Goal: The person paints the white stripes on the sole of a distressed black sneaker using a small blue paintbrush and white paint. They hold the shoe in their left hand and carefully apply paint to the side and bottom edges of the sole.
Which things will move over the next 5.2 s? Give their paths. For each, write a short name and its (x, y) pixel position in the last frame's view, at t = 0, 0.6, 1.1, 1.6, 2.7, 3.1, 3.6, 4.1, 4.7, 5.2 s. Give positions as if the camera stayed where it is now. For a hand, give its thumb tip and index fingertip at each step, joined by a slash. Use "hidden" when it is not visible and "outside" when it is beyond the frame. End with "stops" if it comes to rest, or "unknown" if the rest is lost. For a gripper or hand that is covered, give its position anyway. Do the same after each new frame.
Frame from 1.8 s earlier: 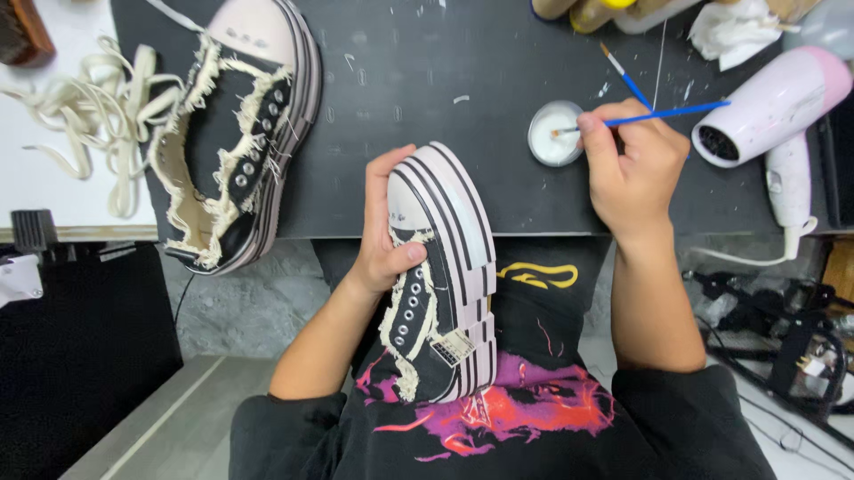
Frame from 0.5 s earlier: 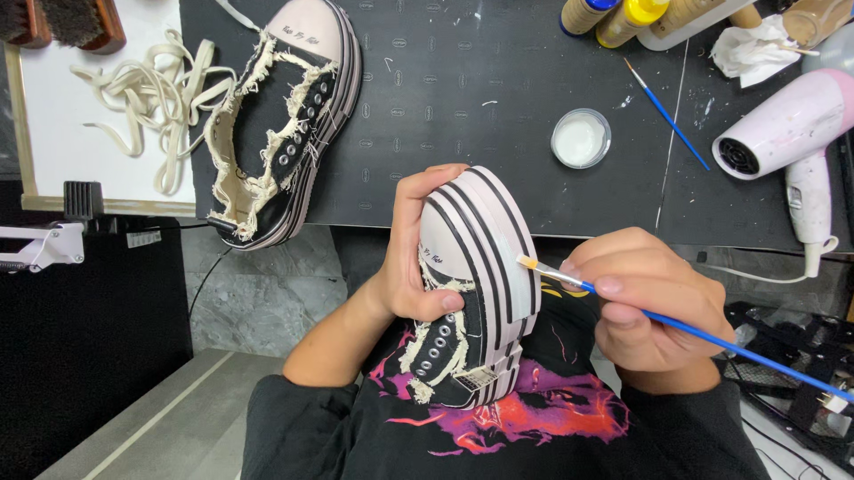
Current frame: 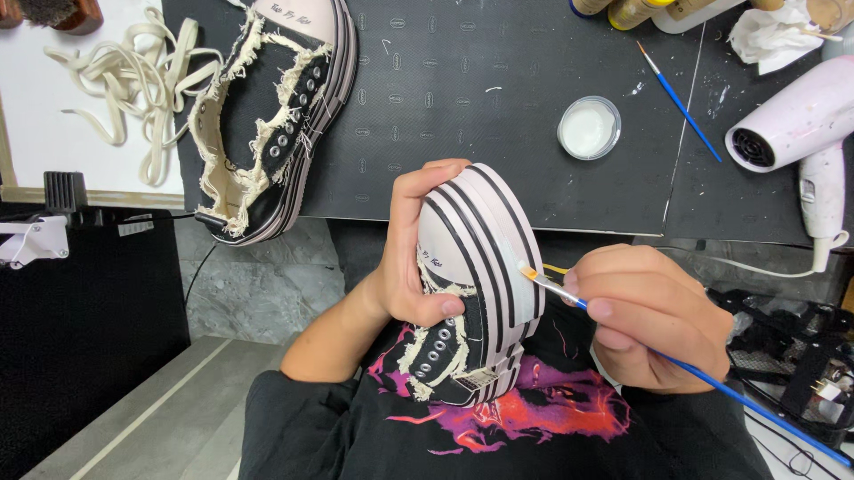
blue flat-tipped paintbrush: (681, 364) (676, 374) (670, 374) (669, 373) (676, 258) (673, 260) (669, 287) (671, 311) (619, 390) (615, 396)
right hand: (599, 319)/(602, 295) (594, 323)/(594, 304) (594, 320)/(598, 300) (595, 339)/(596, 310) (642, 260)/(622, 244) (620, 256)/(606, 242) (598, 296)/(594, 280) (629, 317)/(612, 294) (566, 386)/(581, 342) (573, 393)/(588, 351)

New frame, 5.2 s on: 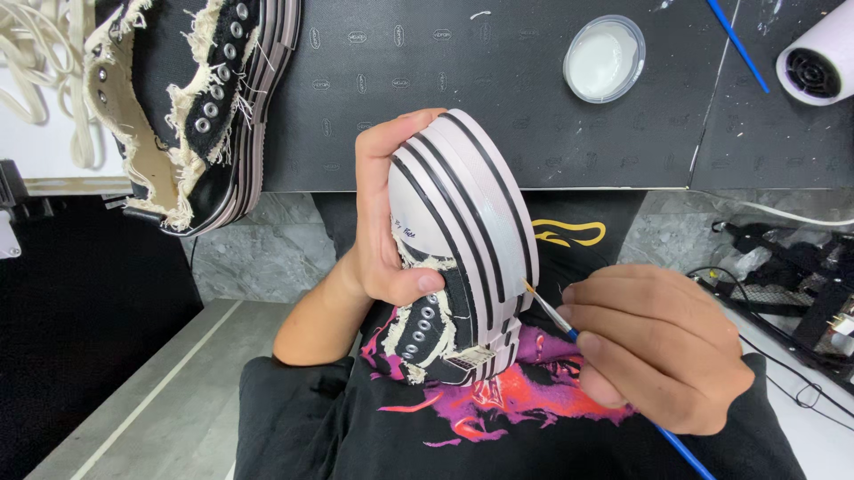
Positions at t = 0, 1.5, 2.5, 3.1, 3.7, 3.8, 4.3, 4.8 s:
blue flat-tipped paintbrush: (624, 389) (613, 393) (662, 382) (638, 390) (637, 400) (646, 386) (623, 383) (638, 395)
left hand: (440, 278)/(418, 124) (439, 271)/(418, 124) (443, 275)/(419, 125) (439, 265)/(417, 120) (438, 264)/(415, 119) (438, 265)/(414, 119) (435, 260)/(412, 114) (429, 257)/(407, 110)
right hand: (573, 387)/(593, 334) (558, 385)/(581, 338) (595, 320)/(606, 300) (571, 336)/(592, 314) (558, 357)/(587, 322) (560, 322)/(587, 294) (544, 340)/(567, 306) (553, 352)/(577, 320)

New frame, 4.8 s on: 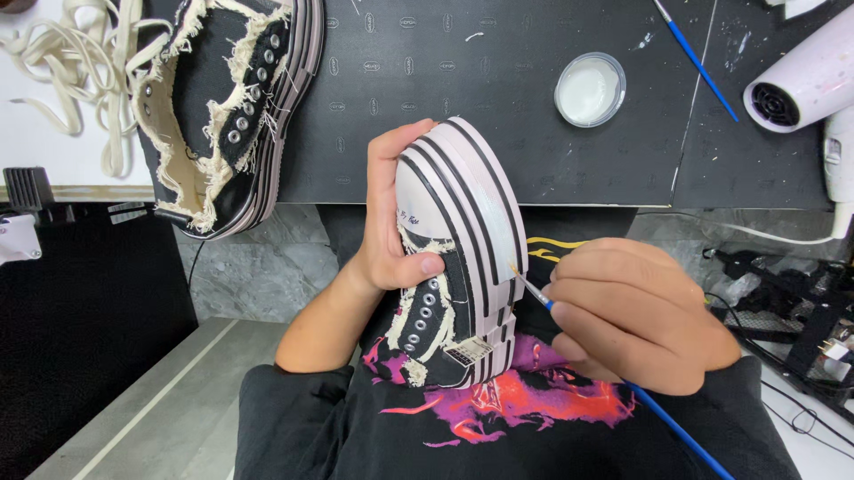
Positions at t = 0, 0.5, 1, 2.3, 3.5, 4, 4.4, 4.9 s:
distressed black sneaker with striped sole: (459, 257) (456, 255) (462, 253) (442, 253) (454, 244) (447, 245) (491, 231) (424, 229)
blue flat-tipped paintbrush: (622, 373) (685, 307) (678, 338) (705, 330) (668, 91) (733, 101) (745, 269) (673, 294)
left hand: (436, 258)/(418, 131) (432, 243)/(421, 120) (443, 244)/(424, 129) (408, 221)/(413, 111) (428, 222)/(421, 113) (433, 216)/(418, 90) (462, 253)/(400, 125) (401, 280)/(267, 230)
right hand: (548, 339)/(567, 308) (621, 292)/(606, 260) (591, 301)/(590, 272) (670, 314)/(652, 270) (607, 73)/(611, 84) (659, 69)/(653, 93) (740, 286)/(721, 243) (672, 309)/(650, 276)

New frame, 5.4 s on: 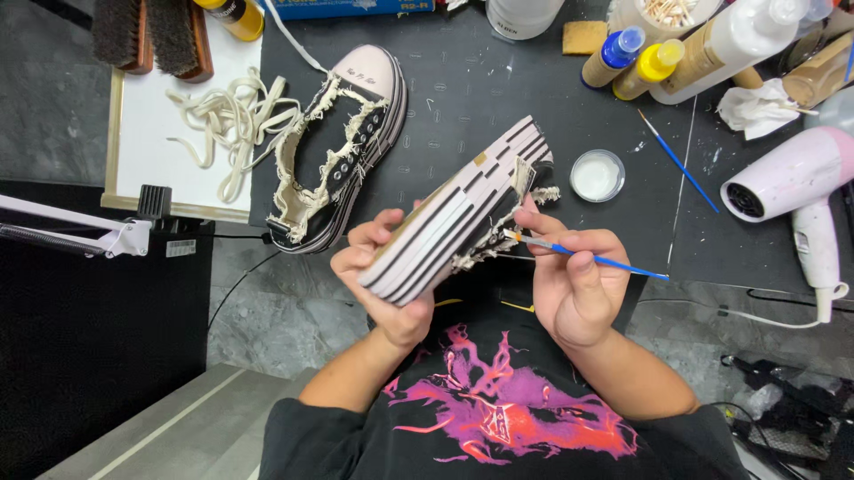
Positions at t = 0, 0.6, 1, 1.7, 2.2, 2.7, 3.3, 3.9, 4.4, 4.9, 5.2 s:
distressed black sneaker with striped sole: (460, 211) (502, 226) (500, 202) (507, 205) stops
blue flat-tipped paintbrush: (587, 257) (603, 277) (602, 307) (598, 316) (601, 322) (601, 329) (601, 329) (604, 328) (604, 342) (606, 346) (599, 330)
left hand: (428, 299)/(369, 252) (467, 280)/(469, 214) (456, 278)/(455, 200) (464, 290)/(458, 200) stops
right hand: (583, 255)/(571, 236) (589, 280)/(577, 276) (566, 301)/(568, 290) (559, 309)/(557, 299) (557, 312)/(560, 304) (549, 317)/(552, 312) (556, 316)/(557, 313) (554, 316)/(557, 311) (545, 327)/(553, 316) (554, 325)/(567, 314) (541, 309)/(550, 303)

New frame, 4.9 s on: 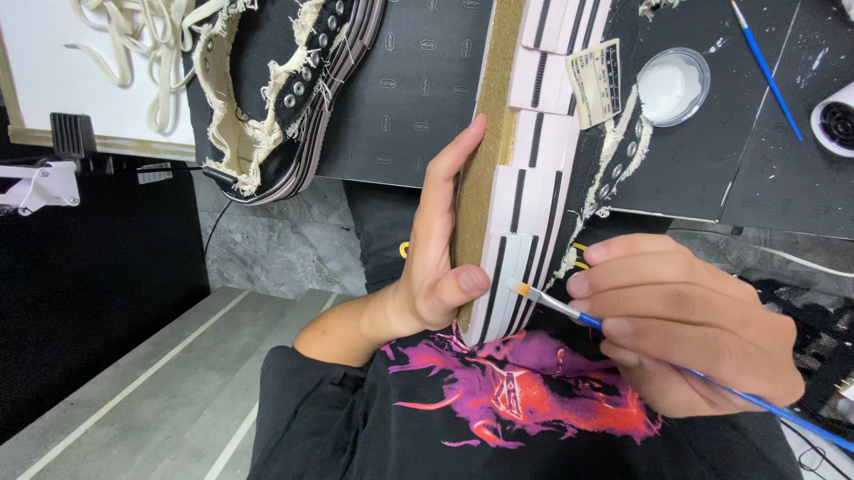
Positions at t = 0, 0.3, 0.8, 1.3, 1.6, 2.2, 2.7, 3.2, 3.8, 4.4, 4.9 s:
distressed black sneaker with striped sole: (548, 149) (550, 151) (550, 149) (550, 139) (552, 88) outside outside outside outside outside hidden
blue flat-tipped paintbrush: (681, 368) (681, 355) (680, 369) (686, 345) (724, 273) outside outside hidden outside outside outside
left hand: (482, 275)/(473, 131) (482, 278)/(475, 134) (480, 277)/(476, 134) (481, 261)/(473, 117) (466, 198)/(478, 54) (519, 5)/outside outside outside outside outside unknown
right hand: (601, 323)/(627, 318) (589, 308)/(607, 306) (591, 335)/(604, 327) (605, 299)/(606, 284) (665, 259)/(677, 236) (817, 46)/(799, 19) outside outside outside outside (805, 14)/outside

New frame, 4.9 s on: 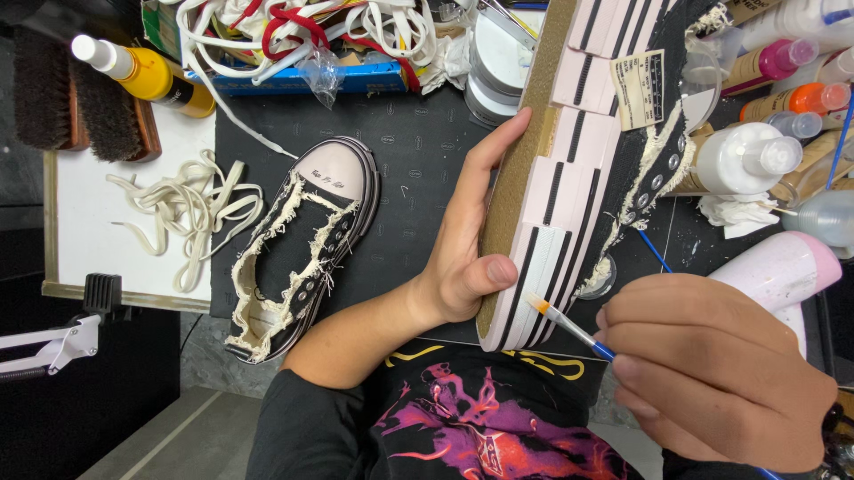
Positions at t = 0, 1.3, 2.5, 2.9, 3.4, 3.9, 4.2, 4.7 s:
blue flat-tipped paintbrush: (667, 400) (649, 392) (690, 379) (700, 378) (706, 350) (687, 371) (682, 385) (656, 392)
right hand: (617, 365)/(630, 355) (600, 357)/(618, 348) (634, 339)/(638, 324) (639, 346)/(631, 333) (665, 325)/(665, 305) (635, 342)/(645, 322) (622, 359)/(634, 335) (598, 355)/(617, 349)

